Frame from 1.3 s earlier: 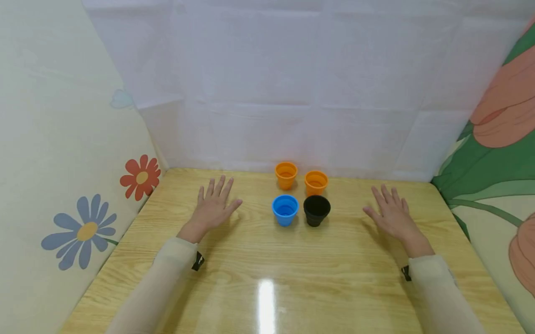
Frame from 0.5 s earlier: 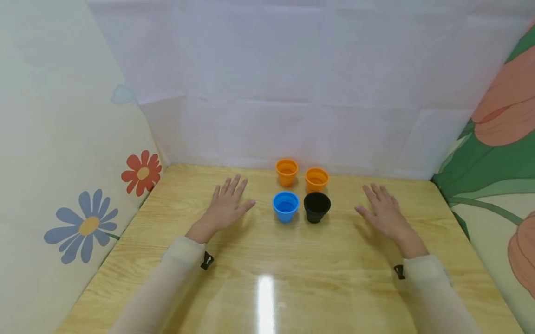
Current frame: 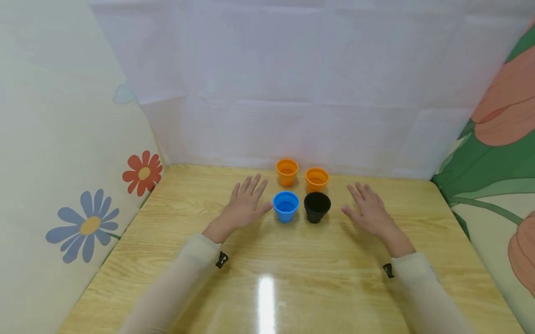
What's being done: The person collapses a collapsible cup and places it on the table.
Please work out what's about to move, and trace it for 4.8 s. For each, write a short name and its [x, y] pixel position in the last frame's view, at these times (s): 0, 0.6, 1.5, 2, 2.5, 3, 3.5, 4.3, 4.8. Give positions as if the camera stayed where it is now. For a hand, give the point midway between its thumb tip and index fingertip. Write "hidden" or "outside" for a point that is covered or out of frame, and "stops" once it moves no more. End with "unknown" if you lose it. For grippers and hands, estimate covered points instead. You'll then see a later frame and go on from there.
black collapsible cup: [316, 207] [316, 207] [316, 207] [317, 209] [318, 209] [311, 212] [309, 218] [308, 223] [306, 222]
left hand: [253, 191] [273, 194] [291, 202] [292, 202] [293, 196] [290, 198] [286, 204] [284, 210] [281, 212]

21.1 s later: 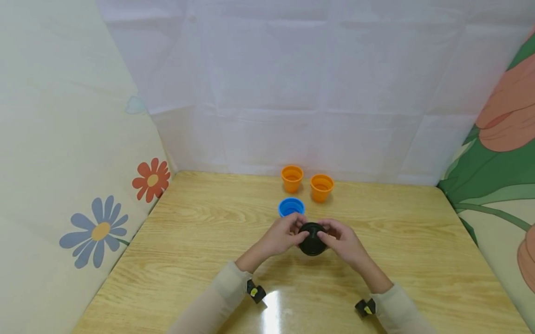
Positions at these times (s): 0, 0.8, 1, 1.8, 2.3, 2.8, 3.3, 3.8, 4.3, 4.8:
left hand: [290, 228] [291, 225] [291, 225] [290, 224] [291, 228] [292, 229] [294, 227] [294, 233] [295, 237] [296, 243]
right hand: [299, 227] [300, 225] [300, 225] [301, 224] [301, 227] [303, 228] [309, 223] stops

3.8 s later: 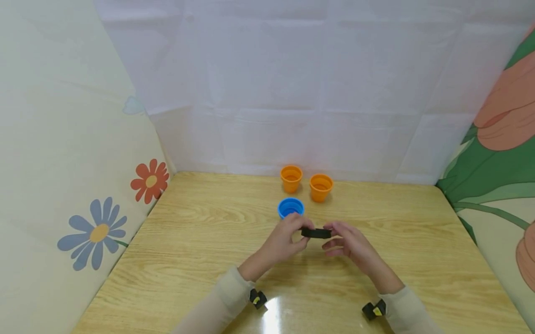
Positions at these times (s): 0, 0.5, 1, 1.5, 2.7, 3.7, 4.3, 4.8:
black collapsible cup: [316, 233] [318, 234] [321, 237] [322, 237] [331, 230] [336, 227] [336, 224] [339, 224]
left hand: [294, 233] [294, 238] [296, 243] [297, 245] [303, 221] [308, 219] [310, 218] [313, 217]
right hand: [309, 223] [308, 225] [309, 226] [310, 227] [322, 221] [324, 218] [325, 217] [329, 216]

